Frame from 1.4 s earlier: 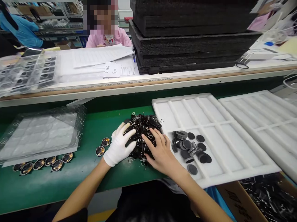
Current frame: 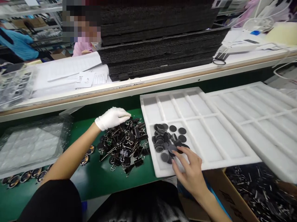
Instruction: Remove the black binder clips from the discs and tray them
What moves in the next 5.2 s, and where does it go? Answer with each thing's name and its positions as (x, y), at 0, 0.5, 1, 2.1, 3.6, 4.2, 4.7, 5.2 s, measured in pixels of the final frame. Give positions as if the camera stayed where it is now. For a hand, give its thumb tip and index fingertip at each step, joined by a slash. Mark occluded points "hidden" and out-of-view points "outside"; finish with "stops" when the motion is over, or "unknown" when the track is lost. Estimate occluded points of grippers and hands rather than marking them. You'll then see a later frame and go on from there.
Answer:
round watch case: (84, 160) (84, 160) (85, 165) (136, 166) (122, 144) (131, 152) (138, 136) (141, 136)
black disc: (173, 150) (172, 153) hidden (136, 164) (123, 143) (132, 150) (140, 134) (142, 135)
black binder clip: hidden hidden hidden hidden (104, 131) (125, 147) (133, 137) (135, 139)
left hand: (129, 118)/(130, 118) (91, 135)/(96, 129) (93, 165)/(86, 161) (127, 144)/(123, 136) (101, 117)/(113, 124) (126, 149)/(113, 151) (123, 143)/(114, 149) (124, 139)/(127, 146)
right hand: (174, 161)/(171, 153) (166, 162)/(166, 156) unknown

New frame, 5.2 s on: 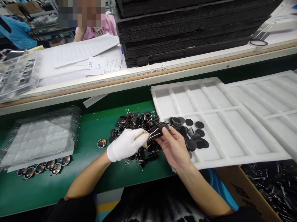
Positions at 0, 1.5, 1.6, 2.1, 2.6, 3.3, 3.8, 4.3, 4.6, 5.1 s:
round watch case: (163, 129) (161, 144) (161, 146) (168, 145) (169, 150) (158, 122) (164, 87) stops
black disc: (163, 128) (161, 142) (161, 145) (168, 144) (169, 149) (158, 121) (164, 86) (163, 86) (162, 88) (162, 88)
black binder clip: (155, 132) hidden hidden hidden (177, 148) (164, 119) (167, 86) stops
black binder clip: hidden (150, 142) (151, 144) (158, 146) (160, 152) (151, 124) (160, 89) stops
left hand: (144, 132)/(145, 140) (144, 145)/(135, 146) (143, 146)/(134, 147) (146, 150)/(136, 154) (150, 155)/(143, 159) (144, 132)/(142, 124) (142, 136)/(142, 132) (143, 137)/(142, 132) (103, 137)/(105, 130) (106, 150)/(104, 141)
right hand: (164, 127)/(163, 127) (156, 144)/(154, 140) (155, 146)/(153, 143) (165, 150)/(169, 153) (164, 156)/(173, 158) (159, 124)/(156, 121) (164, 90)/(162, 87) (164, 89)/(165, 83) (172, 117)/(174, 115) (177, 127)/(175, 123)

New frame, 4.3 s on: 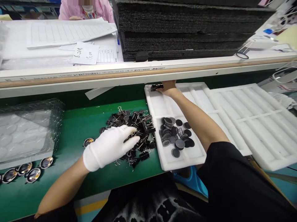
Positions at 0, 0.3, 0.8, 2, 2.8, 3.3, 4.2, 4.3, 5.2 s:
round watch case: (89, 142) (89, 142) (89, 146) (149, 145) (144, 148) (151, 148) (152, 128) (151, 127) (163, 127)
black disc: hidden hidden (169, 125) (149, 144) (144, 147) (151, 147) (152, 127) (152, 127) (164, 125)
black binder clip: hidden hidden hidden hidden (124, 129) (136, 137) (143, 133) (143, 132) (161, 135)
left hand: (137, 137)/(135, 132) (92, 137)/(94, 129) (94, 150)/(91, 141) (122, 128)/(112, 129) (128, 136)/(130, 125) (131, 140)/(131, 137) (137, 142)/(124, 149) (138, 142)/(126, 149) (128, 118)/(125, 122)
right hand: (158, 89)/(159, 83) (165, 117)/(167, 116) (170, 127)/(168, 123) (152, 143)/(149, 138) (144, 148)/(141, 141) (152, 149)/(148, 144) (156, 126)/(154, 124) (153, 126)/(151, 124) (165, 125)/(160, 126)

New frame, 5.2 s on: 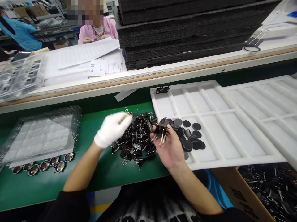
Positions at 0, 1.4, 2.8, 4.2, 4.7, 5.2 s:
round watch case: (164, 125) (163, 137) (160, 128) (162, 94) stops
round watch case: (69, 157) (69, 157) (69, 157) (69, 157) (69, 161) (130, 153)
black disc: (164, 123) (163, 136) (160, 127) (162, 94) stops
black disc: hidden hidden hidden (192, 122) (163, 136) (136, 151)
black binder clip: (161, 133) hidden (167, 126) (166, 94) stops
black binder clip: hidden (154, 139) (153, 129) (159, 95) stops
left hand: (132, 118)/(130, 122) (141, 145)/(130, 148) (154, 129)/(149, 136) (119, 122)/(119, 119) (78, 159)/(68, 162) (136, 161)/(129, 150)
right hand: (165, 123)/(161, 124) (160, 140)/(156, 136) (172, 135)/(173, 123) (190, 124)/(193, 122) (164, 140)/(162, 133) (142, 153)/(137, 152)

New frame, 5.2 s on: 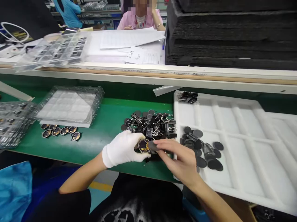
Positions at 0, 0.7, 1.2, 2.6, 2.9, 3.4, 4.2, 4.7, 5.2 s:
round watch case: (144, 146) (173, 145) (170, 143) (197, 135) (190, 138) (170, 141) (179, 143) (179, 144) (196, 101)
black disc: (154, 146) (173, 144) (170, 142) (197, 133) (191, 136) (171, 140) (179, 142) (181, 143) (196, 101)
black binder clip: hidden (158, 128) (169, 132) (193, 142) (189, 145) hidden hidden (192, 148) (203, 103)
black binder clip: hidden hidden hidden hidden (146, 116) (164, 130) (168, 141) (168, 145) (190, 100)
left hand: (147, 155)/(143, 142) (155, 134)/(153, 129) (162, 129)/(157, 139) (149, 112)/(145, 113) (148, 121)/(144, 121) (157, 121)/(154, 126) (157, 141)/(147, 142) (163, 141)/(157, 145) (193, 105)/(186, 102)
right hand: (158, 149)/(155, 146) (173, 144)/(168, 140) (169, 145)/(168, 139) (201, 132)/(195, 132) (191, 135)/(185, 135) (166, 141)/(162, 137) (175, 145)/(170, 141) (178, 147)/(173, 143) (205, 137)/(203, 129)

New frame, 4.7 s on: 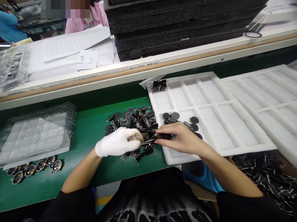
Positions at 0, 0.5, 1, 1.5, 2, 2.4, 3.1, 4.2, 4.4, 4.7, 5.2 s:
round watch case: (155, 137) (164, 89) (161, 91) (160, 94) stops
round watch case: (57, 165) (57, 165) (57, 165) (68, 163) (77, 162) (92, 154) (131, 141) (140, 135) (146, 134) (146, 134) (152, 121)
black disc: (157, 135) (165, 89) (161, 90) (160, 93) stops
black disc: hidden hidden (175, 116) (178, 119) (156, 132) (128, 149) (131, 138) (140, 134) (145, 133) (146, 133) (152, 120)
black binder clip: (166, 136) (170, 89) (166, 91) stops
black binder clip: (148, 141) (159, 89) (158, 91) (156, 95) stops
black binder clip: hidden hidden hidden hidden hidden hidden hidden (133, 127) (136, 132) (138, 133) (146, 126)
left hand: (143, 139)/(139, 144) (162, 94)/(157, 92) (159, 95)/(153, 92) (68, 140)/(63, 141) (80, 162)/(80, 165) (97, 152)/(93, 147) (123, 136)/(132, 123) (127, 127)/(125, 137) (140, 135)/(125, 138) (141, 138)/(127, 139) (140, 133)/(131, 139)
right hand: (156, 139)/(151, 137) (180, 119)/(177, 113) (181, 118)/(177, 116) (180, 122)/(179, 118) unknown

